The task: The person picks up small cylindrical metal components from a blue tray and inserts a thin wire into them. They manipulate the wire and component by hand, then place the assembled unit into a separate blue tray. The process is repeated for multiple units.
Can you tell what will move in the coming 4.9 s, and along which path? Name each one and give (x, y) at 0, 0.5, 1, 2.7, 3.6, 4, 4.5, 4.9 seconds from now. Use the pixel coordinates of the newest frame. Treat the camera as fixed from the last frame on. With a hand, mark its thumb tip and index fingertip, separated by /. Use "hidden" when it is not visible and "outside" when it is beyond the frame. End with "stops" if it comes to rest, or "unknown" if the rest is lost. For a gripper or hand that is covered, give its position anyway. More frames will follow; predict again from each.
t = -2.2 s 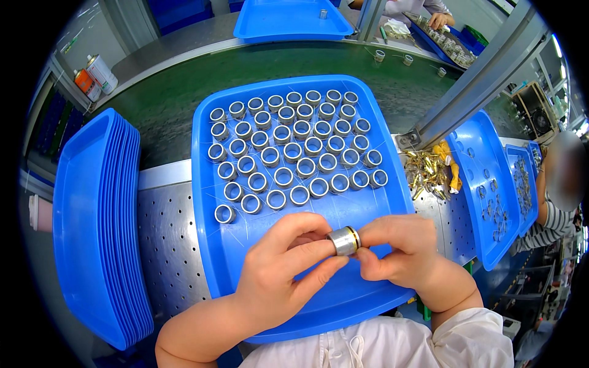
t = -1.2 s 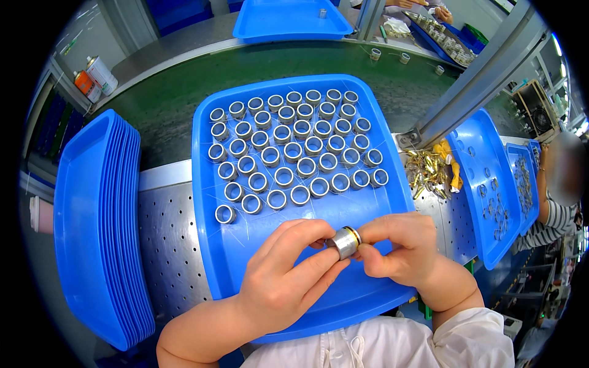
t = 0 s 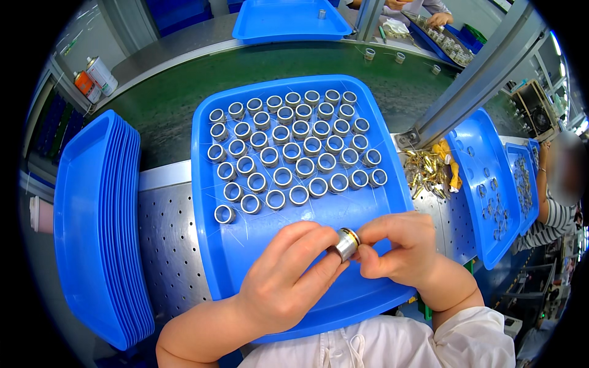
metal cylinder with gold band and wire: (346, 244) (344, 241) (345, 245) (353, 241) (360, 272) (365, 259) (350, 253) (351, 261)
left hand: (337, 265)/(339, 254) (333, 263)/(339, 245) (333, 264)/(341, 251) (343, 271)/(328, 231) (369, 289)/(341, 252) (364, 273)/(350, 249) (339, 283)/(344, 235) (336, 288)/(340, 245)
right hand: (354, 248)/(359, 240) (354, 248)/(361, 243) (353, 252)/(360, 244) (353, 261)/(355, 241) (363, 294)/(363, 277) (366, 281)/(371, 266) (350, 272)/(352, 255) (353, 275)/(352, 262)

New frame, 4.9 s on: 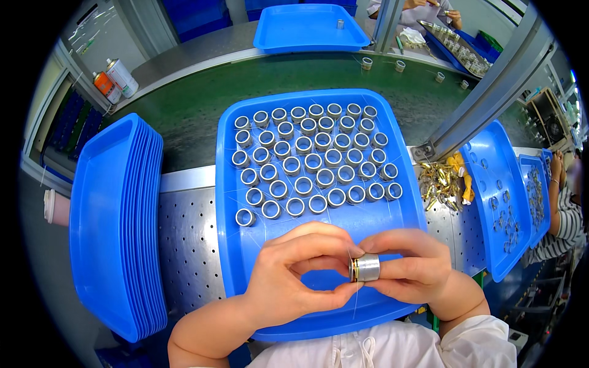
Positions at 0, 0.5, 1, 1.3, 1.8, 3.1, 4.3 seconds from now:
metal cylinder with gold band and wire: (364, 268) (364, 264) (365, 260) (365, 264) (363, 278) (379, 253) (376, 251)
left hand: (350, 292)/(356, 252) (351, 290)/(356, 247) (354, 289)/(354, 239) (360, 279)/(347, 243) (369, 283)/(341, 270) (363, 280)/(372, 235) (359, 280)/(365, 237)
right hand: (366, 280)/(366, 268) (363, 278)/(367, 265) (364, 277)/(368, 263) (368, 283)/(368, 266) (369, 297)/(369, 283) (377, 269)/(384, 255) (374, 270)/(381, 252)

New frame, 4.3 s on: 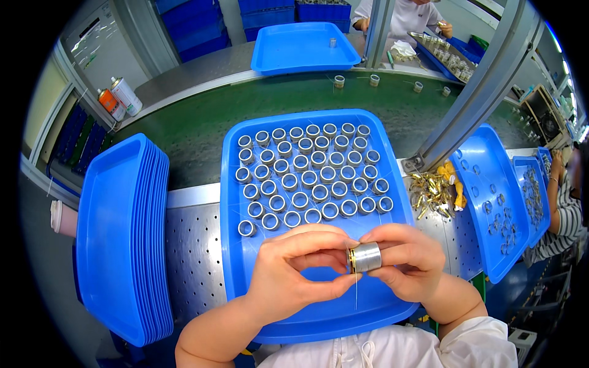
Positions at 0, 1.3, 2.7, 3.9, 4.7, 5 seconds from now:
metal cylinder with gold band and wire: (364, 258) (455, 306) hidden hidden hidden hidden
metal cylinder with wire: (339, 82) (339, 82) (329, 84) (384, 259) (374, 222) (375, 223)
metal cylinder with wire: (374, 81) (374, 81) hidden (393, 234) hidden hidden
left hand: (350, 284)/(353, 245) (476, 203)/(482, 184) (286, 255)/(288, 248) (274, 244)/(276, 240) stops
right hand: (364, 275)/(368, 258) (457, 305)/(457, 299) (337, 86)/(336, 84) (399, 266)/(393, 258) (390, 231)/(384, 224) (390, 234)/(384, 224)

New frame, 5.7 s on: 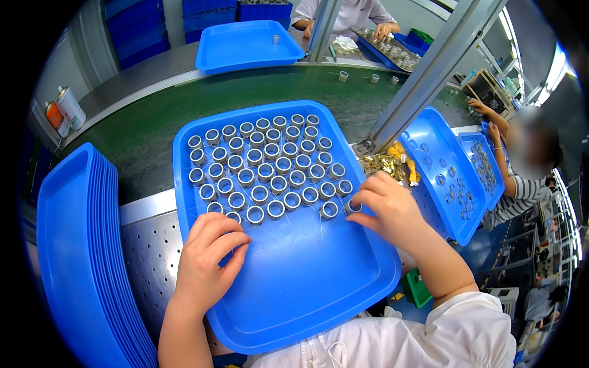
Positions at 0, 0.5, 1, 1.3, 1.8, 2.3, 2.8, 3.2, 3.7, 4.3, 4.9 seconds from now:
metal cylinder with wire: (343, 76) (343, 76) (343, 76) (343, 76) (314, 109) (282, 148) (304, 218) stops
metal cylinder with wire: (375, 78) (375, 78) (375, 78) (375, 78) (375, 78) (375, 78) (375, 78) (375, 78) (375, 78) (375, 78) (357, 127)
left hand: (241, 248)/(244, 242) (241, 248)/(244, 242) (243, 249)/(246, 243) (243, 249)/(245, 242) (248, 251)/(249, 243) (242, 249)/(243, 243) (237, 246)/(240, 240) (183, 221)/(186, 211) (161, 211)/(150, 188) (156, 227)/(142, 202) (164, 219)/(153, 195)
right hand: (356, 218)/(356, 206) (356, 217)/(354, 207) (341, 223)/(338, 213) (333, 187)/(332, 173) (338, 74)/(339, 75) (302, 155)/(300, 149) (320, 226)/(312, 220) (423, 150)/(419, 144) (395, 86)/(392, 81) (365, 81)/(359, 73) (393, 99)/(390, 97)

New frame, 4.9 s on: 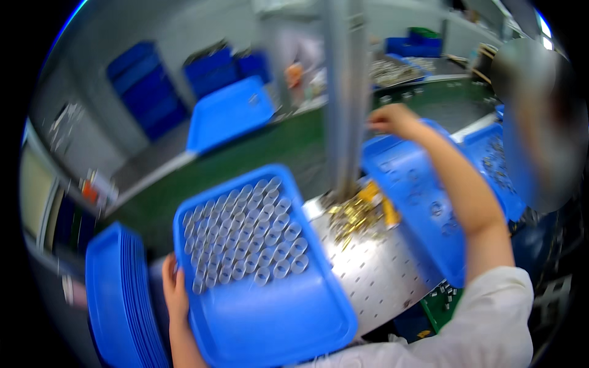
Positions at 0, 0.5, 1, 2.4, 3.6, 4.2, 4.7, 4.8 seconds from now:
metal cylinder with wire: (309, 183) (251, 293) (245, 291) (232, 291) stops
metal cylinder with wire: hidden (264, 298) (256, 285) (247, 285) stops
metal cylinder with wire: hidden hidden hidden hidden hidden hidden (278, 291) (232, 301)
metal cylinder with wire: hidden hidden hidden hidden hidden hidden (294, 297) (247, 303)
left hand: (182, 271)/(173, 254) (191, 261)/(186, 248) (194, 261)/(190, 248) (188, 266)/(184, 252) (175, 281)/(167, 267) (182, 291)/(171, 277) (194, 264)/(188, 253) (195, 261)/(190, 249)
right hand: (374, 129)/(372, 126) (277, 297)/(268, 290) (275, 292)/(257, 289) (371, 208)/(370, 200) (407, 100)/(404, 95) (379, 109)/(380, 109) (299, 293)/(286, 288) (253, 302)/(242, 298)

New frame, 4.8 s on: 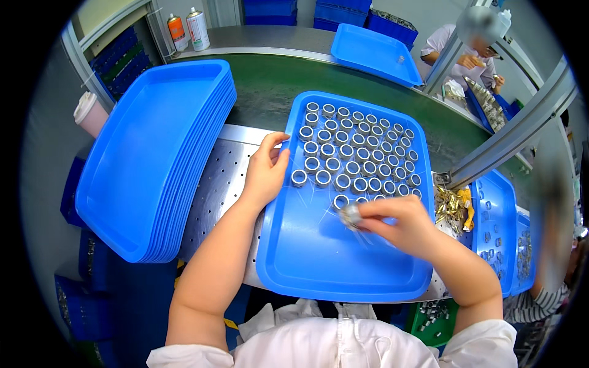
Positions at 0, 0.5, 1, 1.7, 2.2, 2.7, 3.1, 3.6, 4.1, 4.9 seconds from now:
metal cylinder with wire: (349, 214) (307, 202) (296, 199) stops
metal cylinder with wire: (354, 224) hidden hidden (317, 198) stops
metal cylinder with gold band and wire: hidden hidden hidden hidden (503, 151) (503, 151) (494, 160) (474, 180) (426, 218) (386, 216)
left hand: (288, 152)/(287, 137) (290, 152)/(290, 137) (290, 153)/(291, 138) (283, 153)/(285, 138) (257, 154)/(257, 135) (243, 160)/(241, 137) (227, 167)/(221, 145) (244, 159)/(240, 139) (319, 176)/(327, 157) (376, 231)/(377, 203)
right hand: (362, 225)/(355, 216) (323, 211)/(316, 203) (308, 211)/(305, 202) (322, 218)/(322, 203) (492, 205)/(489, 206) (497, 163)/(496, 158) (488, 156)/(488, 154) (505, 163)/(504, 160) (435, 227)/(436, 209) (386, 236)/(390, 201)

